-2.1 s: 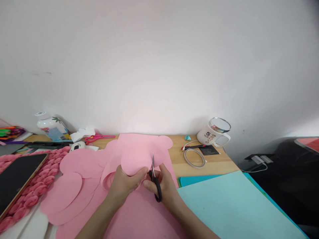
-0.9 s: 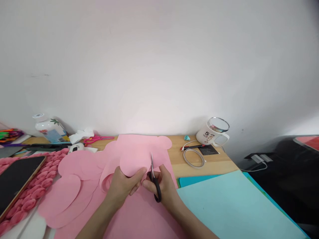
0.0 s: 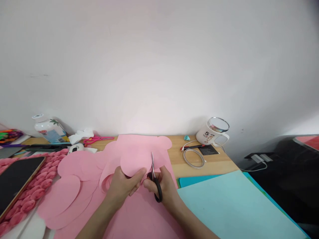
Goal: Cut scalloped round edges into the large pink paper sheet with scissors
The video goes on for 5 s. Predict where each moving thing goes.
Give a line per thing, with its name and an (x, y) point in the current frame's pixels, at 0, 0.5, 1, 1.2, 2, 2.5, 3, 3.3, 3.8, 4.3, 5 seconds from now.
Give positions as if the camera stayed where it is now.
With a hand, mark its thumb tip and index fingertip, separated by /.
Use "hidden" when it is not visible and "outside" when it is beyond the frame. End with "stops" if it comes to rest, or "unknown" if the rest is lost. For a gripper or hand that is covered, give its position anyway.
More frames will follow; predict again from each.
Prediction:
left hand: (146, 168)/(135, 185) (145, 167)/(132, 187) (146, 168)/(132, 184) (145, 168)/(133, 183) (144, 167)/(133, 187) (144, 168)/(130, 182) (143, 167)/(130, 181) (144, 167)/(130, 181) (144, 167)/(132, 187) stops
right hand: (141, 183)/(154, 174) (141, 181)/(155, 176) (141, 182)/(154, 184) (141, 182)/(155, 185) (141, 180)/(149, 181) (142, 182)/(150, 165) (141, 181)/(152, 165) (141, 180)/(151, 165) (141, 182)/(149, 163) (141, 181)/(152, 164) (141, 179)/(152, 166)

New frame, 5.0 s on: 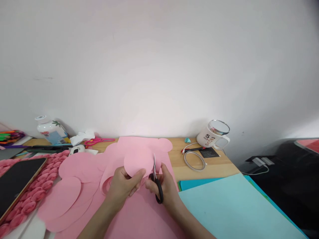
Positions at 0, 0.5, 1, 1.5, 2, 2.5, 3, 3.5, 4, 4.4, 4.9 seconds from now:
left hand: (146, 170)/(132, 188) (146, 170)/(140, 188) (147, 171)/(136, 189) (146, 171)/(135, 187) (145, 170)/(136, 186) (146, 170)/(133, 185) (145, 169)/(134, 183) (146, 170)/(137, 186) (146, 169)/(135, 183) stops
right hand: (142, 182)/(153, 169) (143, 181)/(151, 167) (143, 182)/(152, 161) (145, 181)/(152, 163) (145, 181)/(152, 164) (144, 180)/(153, 161) stops

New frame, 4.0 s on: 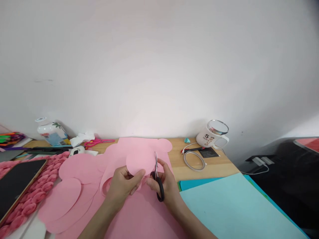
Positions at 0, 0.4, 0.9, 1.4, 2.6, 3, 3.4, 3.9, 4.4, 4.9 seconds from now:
black-handled scissors: (157, 177) (157, 177) (157, 177) (160, 174) (165, 170) (158, 175) (155, 180) stops
left hand: (146, 170)/(134, 183) (145, 169)/(135, 182) (144, 169)/(136, 182) (145, 169)/(142, 180) (146, 169)/(141, 179) (145, 166)/(144, 187) (146, 170)/(142, 190) (146, 171)/(138, 192) stops
right hand: (144, 180)/(153, 161) (145, 179)/(153, 161) (145, 178)/(153, 162) (149, 171)/(157, 160) (154, 169)/(160, 158) (147, 177)/(151, 172) (143, 185)/(147, 179) stops

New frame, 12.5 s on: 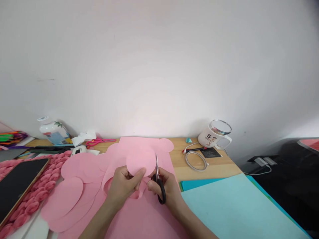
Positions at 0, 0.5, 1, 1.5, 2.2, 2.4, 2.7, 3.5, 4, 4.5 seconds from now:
black-handled scissors: (158, 179) (158, 179) (162, 174) (165, 168) (160, 167) (163, 166) (167, 181) (179, 206) (172, 207) (173, 208)
round pink paper cutout: (141, 161) (141, 160) (140, 157) (134, 155) (130, 173) (132, 166) (128, 171) (125, 185) (118, 189) (114, 191)
left hand: (145, 169)/(133, 187) (145, 168)/(134, 185) (144, 167)/(133, 182) (138, 163)/(128, 179) (131, 152)/(113, 176) (137, 158)/(132, 173) (137, 169)/(142, 173) (139, 184)/(141, 200) (130, 185)/(136, 202) (129, 183)/(136, 202)
right hand: (144, 184)/(150, 180) (145, 181)/(150, 181) (149, 175)/(154, 176) (156, 165)/(162, 154) (138, 172)/(152, 170) (139, 172)/(152, 172) (146, 195)/(156, 189) unknown

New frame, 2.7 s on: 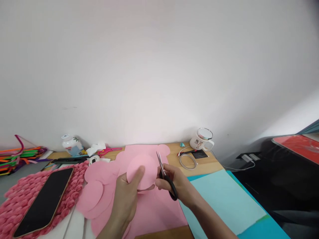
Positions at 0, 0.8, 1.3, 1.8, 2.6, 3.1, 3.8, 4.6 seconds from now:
black-handled scissors: (165, 176) (170, 185) (167, 186) (167, 186) (169, 186) (169, 186) (170, 184) (172, 188)
round pink paper cutout: (142, 172) (144, 179) (140, 181) (139, 181) (140, 182) (141, 181) (139, 181) (142, 185)
left hand: (148, 170)/(150, 173) (151, 177)/(152, 186) (147, 178)/(150, 187) (147, 176)/(150, 186) (147, 176)/(151, 185) (147, 176)/(151, 186) (149, 178)/(151, 184) (150, 184)/(150, 197)
right hand: (154, 183)/(159, 181) (161, 198)/(164, 194) (155, 200)/(162, 195) (158, 205)/(164, 193) (159, 207)/(165, 193) (158, 203)/(165, 195) (160, 199)/(166, 196) (161, 208)/(165, 197)

